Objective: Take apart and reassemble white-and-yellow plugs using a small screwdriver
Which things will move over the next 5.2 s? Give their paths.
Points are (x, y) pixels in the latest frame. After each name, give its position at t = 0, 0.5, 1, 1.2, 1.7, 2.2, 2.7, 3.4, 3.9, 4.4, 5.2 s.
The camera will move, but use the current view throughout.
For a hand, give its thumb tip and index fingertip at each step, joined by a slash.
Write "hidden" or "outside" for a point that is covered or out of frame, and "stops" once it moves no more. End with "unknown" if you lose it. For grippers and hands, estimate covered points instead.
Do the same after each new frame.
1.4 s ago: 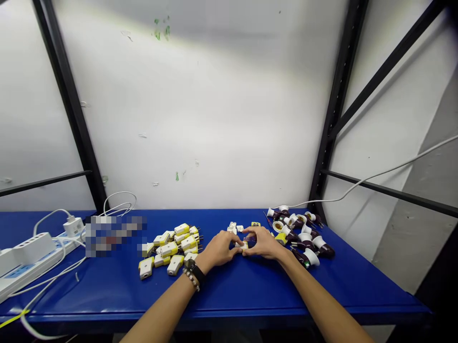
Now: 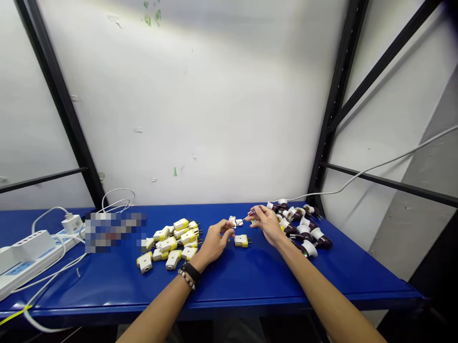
white-and-yellow plug: (241, 241) (241, 241) (241, 241) (243, 242) (242, 241) (243, 241) (242, 241) (242, 241) (242, 242) (197, 216) (199, 224)
small screwdriver: (251, 215) (251, 215) (251, 215) (250, 216) (246, 219) (243, 220) (242, 220) (242, 220) (250, 211) (270, 214) (261, 221)
left hand: (234, 229)/(235, 228) (234, 227)/(237, 227) (238, 230)/(241, 230) (242, 235)/(245, 231) (241, 234)/(244, 234) (240, 233)/(244, 233) (240, 232)/(243, 234) (239, 233)/(243, 236) (243, 242)/(243, 233) (202, 218)/(200, 214) (203, 223)/(205, 221)
right hand: (254, 205)/(252, 211) (254, 204)/(252, 210) (253, 204)/(252, 209) (250, 205)/(250, 212) (238, 213)/(242, 218) (237, 212)/(239, 213) (237, 213)/(238, 213) (237, 214)/(237, 212) (248, 204)/(246, 205) (265, 216)/(268, 215) (255, 230)/(260, 221)

